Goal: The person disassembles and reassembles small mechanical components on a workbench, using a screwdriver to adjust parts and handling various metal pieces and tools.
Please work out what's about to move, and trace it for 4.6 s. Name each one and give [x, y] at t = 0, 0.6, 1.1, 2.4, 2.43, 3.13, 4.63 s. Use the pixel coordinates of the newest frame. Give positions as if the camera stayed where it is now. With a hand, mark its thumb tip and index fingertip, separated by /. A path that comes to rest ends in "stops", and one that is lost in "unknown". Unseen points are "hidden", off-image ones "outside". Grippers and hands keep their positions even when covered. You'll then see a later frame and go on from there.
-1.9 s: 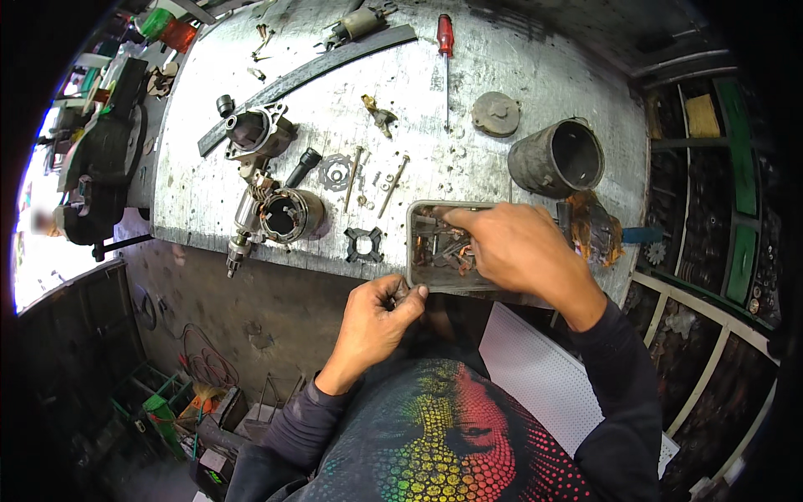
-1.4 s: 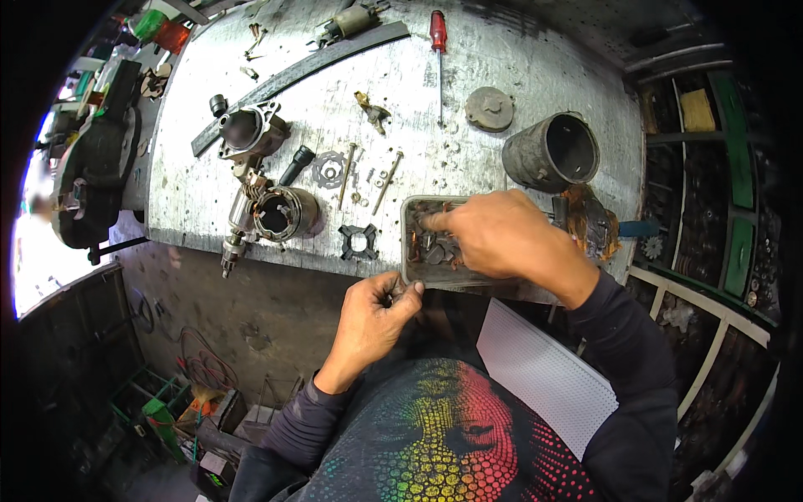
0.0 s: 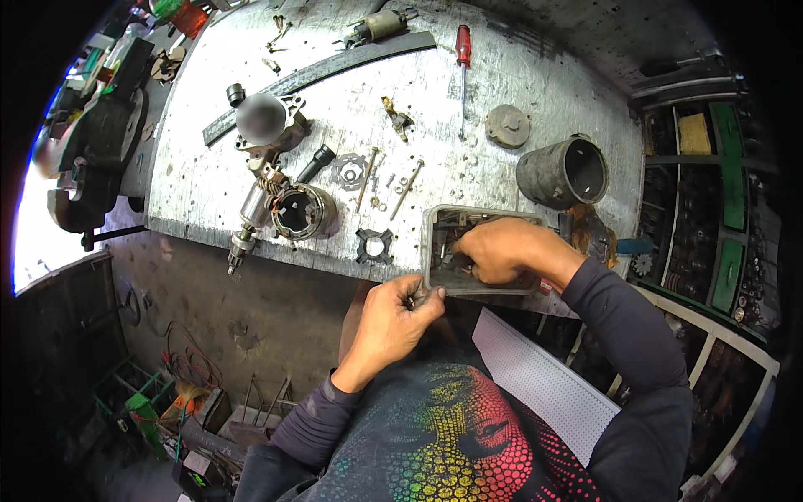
handful of carbon brushes: [415, 297] [417, 311] [461, 331] hidden hidden hidden [418, 321]
carbon brush with copper lead: hidden [487, 269] [492, 317] hidden hidden hidden hidden
left hand: [439, 291]/[428, 308] [447, 301]/[444, 320] [491, 327]/[492, 335] [450, 327]/[452, 338] [450, 328]/[451, 339] [432, 326]/[429, 338] [440, 325]/[437, 321]
right hand: [483, 272]/[475, 262] [494, 285]/[489, 272] [500, 329]/[501, 308] [501, 256]/[501, 251] [499, 256]/[501, 252] [486, 265]/[485, 249] [474, 247]/[474, 239]

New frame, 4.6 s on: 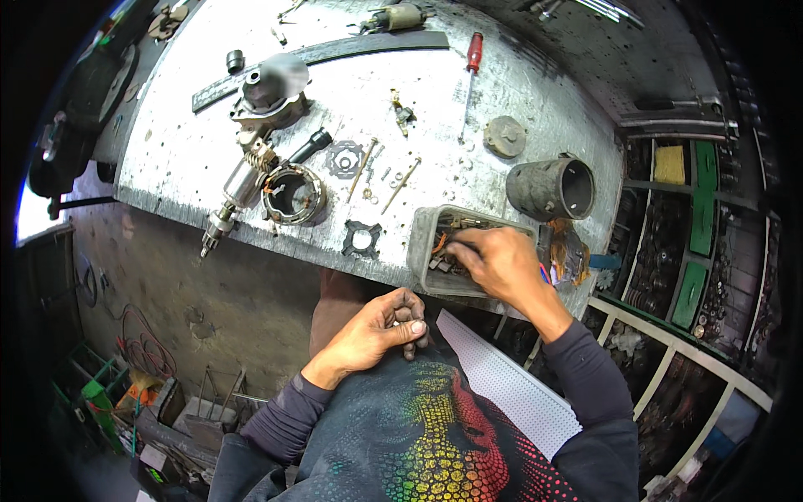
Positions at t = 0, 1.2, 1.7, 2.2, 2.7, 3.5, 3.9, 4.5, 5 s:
handful of carbon brushes: [401, 319] [378, 315] [379, 313] [380, 311] [386, 311] [386, 312] [385, 315] [382, 322] [432, 337]
small gray carbon brush: hidden hidden hidden hidden hidden hidden hidden [477, 251] [464, 341]
left hand: [425, 324]/[420, 320] [398, 318]/[392, 316] [398, 315]/[390, 314] [399, 314]/[392, 312] [404, 315]/[397, 312] [402, 317]/[396, 313] [401, 318]/[396, 316] [391, 322]/[390, 320] [461, 340]/[461, 337]
right hand: [461, 250]/[460, 242] [483, 259]/[480, 250] [485, 274]/[481, 249] [496, 279]/[485, 261] [471, 260]/[472, 254] [463, 253]/[457, 247] [461, 252]/[459, 247] [488, 264]/[486, 248] [457, 355]/[470, 345]

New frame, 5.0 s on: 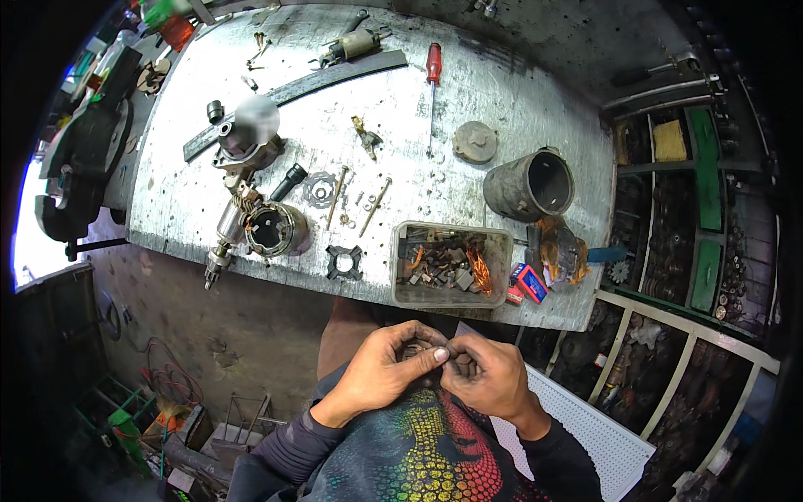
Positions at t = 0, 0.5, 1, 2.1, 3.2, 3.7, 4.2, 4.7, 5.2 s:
handful of carbon brushes: [415, 350] [421, 361] [393, 345] [363, 330] [382, 316] [386, 312] [356, 277] [353, 263] hidden
small gray carbon brush: [448, 353] [439, 349] [408, 329] [373, 309] [390, 293] [391, 289] [356, 254] hidden hidden
dark carbon brush block: hidden hidden hidden hidden hidden hidden [485, 267] [522, 311] [546, 305]
left hand: [443, 352]/[446, 348] [436, 340]/[438, 360] [398, 319]/[414, 341] [355, 292]/[391, 315] [376, 284]/[400, 297] [378, 279]/[405, 292] [353, 256]/[370, 265] [354, 259]/[364, 242] [364, 238]/[384, 209]
right hand: [444, 367]/[455, 356] [444, 362]/[448, 345] [473, 288]/[472, 276] [468, 272]/[472, 272] [464, 270]/[470, 271] [477, 279]/[484, 267] [482, 278]/[491, 265] [513, 319]/[517, 304] [537, 313]/[550, 295]

